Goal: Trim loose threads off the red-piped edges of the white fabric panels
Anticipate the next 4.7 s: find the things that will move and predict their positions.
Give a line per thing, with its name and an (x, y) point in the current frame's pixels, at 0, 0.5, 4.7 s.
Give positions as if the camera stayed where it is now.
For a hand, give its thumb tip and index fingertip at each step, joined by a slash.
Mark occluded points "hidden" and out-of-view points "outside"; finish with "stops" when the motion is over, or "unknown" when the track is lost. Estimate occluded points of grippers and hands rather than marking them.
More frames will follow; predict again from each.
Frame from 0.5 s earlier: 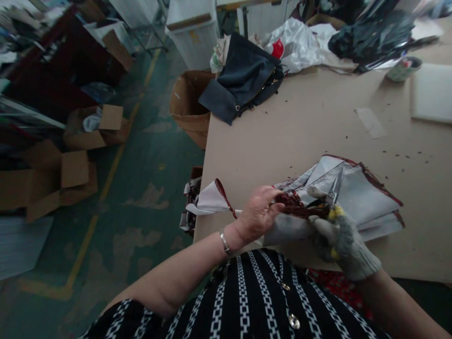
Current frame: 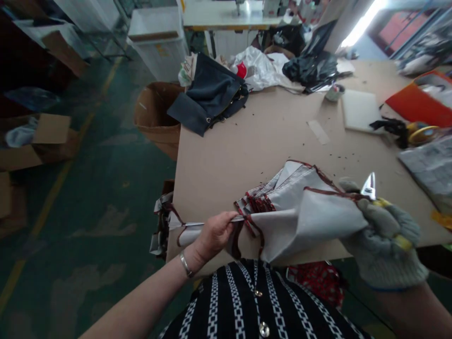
yellow-handled scissors: (374, 200) (334, 225) (297, 233)
chain of white red-piped fabric panels: (297, 224) (288, 204) (285, 208)
left hand: (235, 225)/(242, 222) (280, 213)/(278, 216) (280, 209)/(280, 212)
right hand: (352, 211)/(360, 202) (314, 240)/(307, 226) (285, 237)/(278, 226)

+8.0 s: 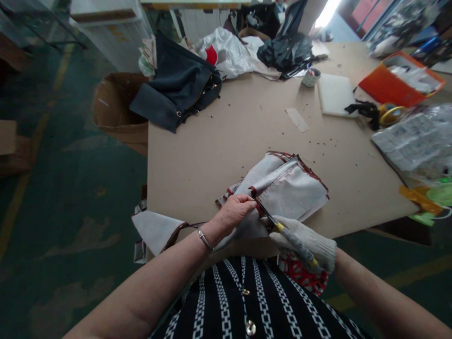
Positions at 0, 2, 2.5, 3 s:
yellow-handled scissors: (280, 227) hidden (294, 216) (282, 227)
chain of white red-piped fabric panels: (265, 202) (323, 222) (263, 211) (268, 203)
left hand: (257, 205)/(257, 209) (248, 244)/(248, 256) (258, 202)/(258, 207) (260, 205)/(259, 208)

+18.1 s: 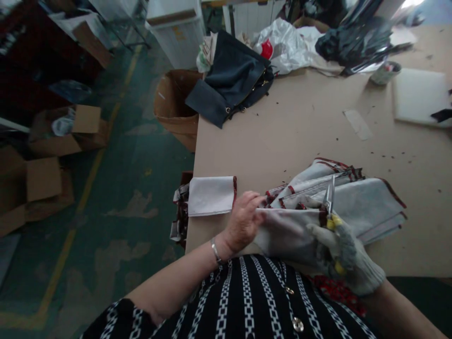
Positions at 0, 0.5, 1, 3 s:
chain of white red-piped fabric panels: (286, 234) (334, 237) (317, 206) hidden
left hand: (262, 213)/(266, 202) (267, 226)/(274, 226) (305, 215)/(303, 222) (224, 241)/(235, 239)

